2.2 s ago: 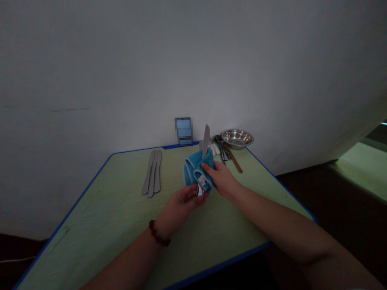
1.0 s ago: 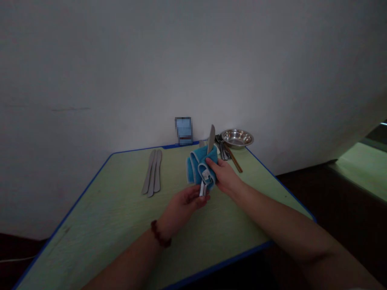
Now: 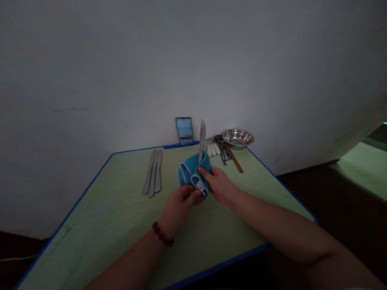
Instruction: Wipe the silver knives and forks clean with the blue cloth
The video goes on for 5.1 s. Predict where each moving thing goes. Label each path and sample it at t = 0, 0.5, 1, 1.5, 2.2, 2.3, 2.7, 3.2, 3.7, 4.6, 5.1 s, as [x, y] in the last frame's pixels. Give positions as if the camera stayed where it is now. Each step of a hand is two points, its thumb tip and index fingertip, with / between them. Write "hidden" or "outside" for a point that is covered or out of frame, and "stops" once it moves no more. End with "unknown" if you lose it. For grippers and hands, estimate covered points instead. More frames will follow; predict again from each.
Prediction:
blue cloth: [195, 172] [196, 174] [193, 182] [192, 187] [190, 191] [189, 191] [189, 191] [190, 189] [189, 180] [189, 195] [190, 200]
silver table knife: [200, 160] [200, 160] [188, 162] [171, 165] [166, 167] [165, 167] [160, 166] [156, 167] [152, 168] [156, 167] [160, 166]
left hand: [202, 191]/[202, 191] [191, 182]/[189, 182] [179, 175]/[178, 171] [182, 177]/[183, 175] [179, 176]/[177, 177] [177, 176]/[175, 176] [172, 174]/[171, 175] [166, 172]/[165, 173] [167, 171]/[167, 172] [167, 172]/[168, 169] [170, 174]/[172, 168]
right hand: [199, 168]/[197, 171] [198, 170]/[196, 172] [192, 181]/[192, 183] [190, 189]/[190, 187] [188, 191]/[189, 189] [188, 191]/[189, 189] [188, 190]/[191, 189] [189, 189]/[191, 187] [192, 187]/[188, 178] [187, 199]/[186, 190] [187, 199]/[186, 196]

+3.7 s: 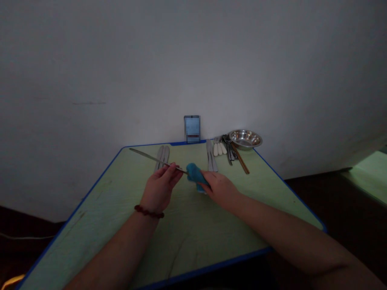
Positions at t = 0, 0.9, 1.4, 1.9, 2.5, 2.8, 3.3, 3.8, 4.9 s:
blue cloth: [197, 176] [196, 190] [197, 196] [197, 197] [196, 196] [197, 196] [197, 195] [197, 196] [205, 171]
silver table knife: [162, 162] [166, 161] [170, 161] [173, 161] [175, 161] [178, 162] [179, 163] [183, 164] [212, 158]
left hand: [176, 165]/[177, 167] [177, 167]/[178, 164] [180, 169]/[182, 164] [184, 171]/[186, 165] [187, 172]/[190, 169] [190, 175]/[194, 171] [187, 171]/[189, 171] [190, 174]/[191, 178] [203, 187]/[203, 187]
right hand: [200, 184]/[196, 174] [195, 194]/[194, 186] [195, 194]/[193, 191] [195, 196]/[194, 193] [194, 195]/[195, 193] [194, 195]/[195, 193] [194, 194]/[195, 192] [195, 194]/[195, 192] [208, 165]/[207, 166]

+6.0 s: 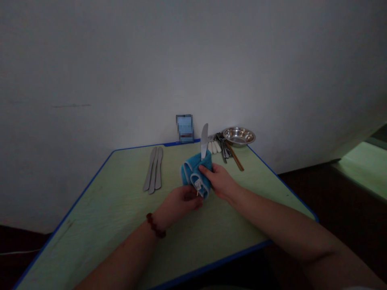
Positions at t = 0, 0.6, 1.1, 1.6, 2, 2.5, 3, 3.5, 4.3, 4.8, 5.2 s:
blue cloth: [197, 172] [199, 171] [201, 169] [203, 167] [203, 167] [204, 165] [207, 163] [209, 160] [212, 156] [214, 155] [217, 152]
silver table knife: [203, 160] [205, 163] [206, 164] [208, 164] [208, 163] [209, 164] [210, 165] [211, 167] [212, 169] [213, 171] [214, 172]
left hand: [203, 199]/[204, 201] [203, 203]/[203, 203] [203, 204]/[203, 202] [203, 204]/[203, 202] [206, 201]/[206, 197] [204, 202]/[205, 196] [203, 203]/[205, 197] [204, 204]/[205, 200] [205, 207]/[205, 203] stops
right hand: [199, 166]/[199, 169] [202, 164]/[200, 165] [204, 161]/[204, 164] [206, 159]/[205, 162] [206, 159]/[206, 162] [207, 157]/[206, 160] [209, 155]/[209, 158] [212, 152]/[212, 152] [216, 148]/[215, 151] [218, 146]/[218, 149] [221, 144]/[221, 147]

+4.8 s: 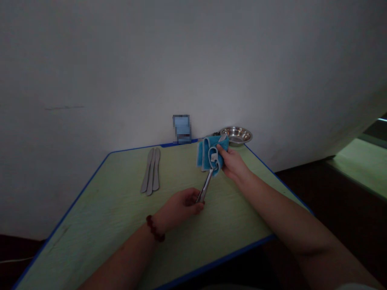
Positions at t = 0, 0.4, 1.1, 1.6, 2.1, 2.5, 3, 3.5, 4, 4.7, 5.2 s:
blue cloth: [212, 154] [215, 151] [219, 148] [218, 149] [218, 148] [218, 147] [222, 145] [236, 140] [239, 139] stops
silver table knife: [211, 170] [212, 171] [213, 171] [214, 170] [213, 171] [212, 172] [216, 173] [215, 171] [203, 167] [199, 156] [199, 155]
left hand: [204, 207]/[204, 203] [203, 207]/[204, 203] [203, 209]/[204, 206] [205, 204]/[204, 199] [204, 199]/[203, 199] [202, 201]/[202, 202] [207, 203]/[207, 205] [209, 202]/[208, 203] [201, 186]/[200, 187] [199, 167]/[200, 169] unknown
right hand: [215, 145]/[216, 148] [219, 143]/[219, 146] [223, 140]/[222, 143] [222, 141]/[222, 143] [222, 140]/[221, 143] [223, 140]/[222, 141] [227, 137]/[226, 139] [241, 134]/[240, 133] [246, 136]/[244, 135] stops

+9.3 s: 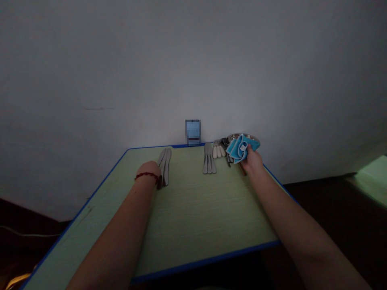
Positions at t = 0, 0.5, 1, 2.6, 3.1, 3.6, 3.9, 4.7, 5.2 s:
blue cloth: [241, 147] [241, 148] [242, 148] [242, 148] [239, 150] [225, 149] [218, 152] [203, 161] [208, 158]
silver table knife: [159, 166] [158, 166] [157, 164] [177, 147] [192, 156] [195, 166] [199, 171] [199, 172] [202, 174]
right hand: [247, 145]/[246, 144] [247, 146]/[246, 145] [248, 145]/[246, 145] [248, 145]/[247, 144] [244, 144]/[243, 144] [226, 150]/[225, 149] [219, 159]/[217, 146] [209, 169]/[200, 161] [213, 165]/[204, 158]

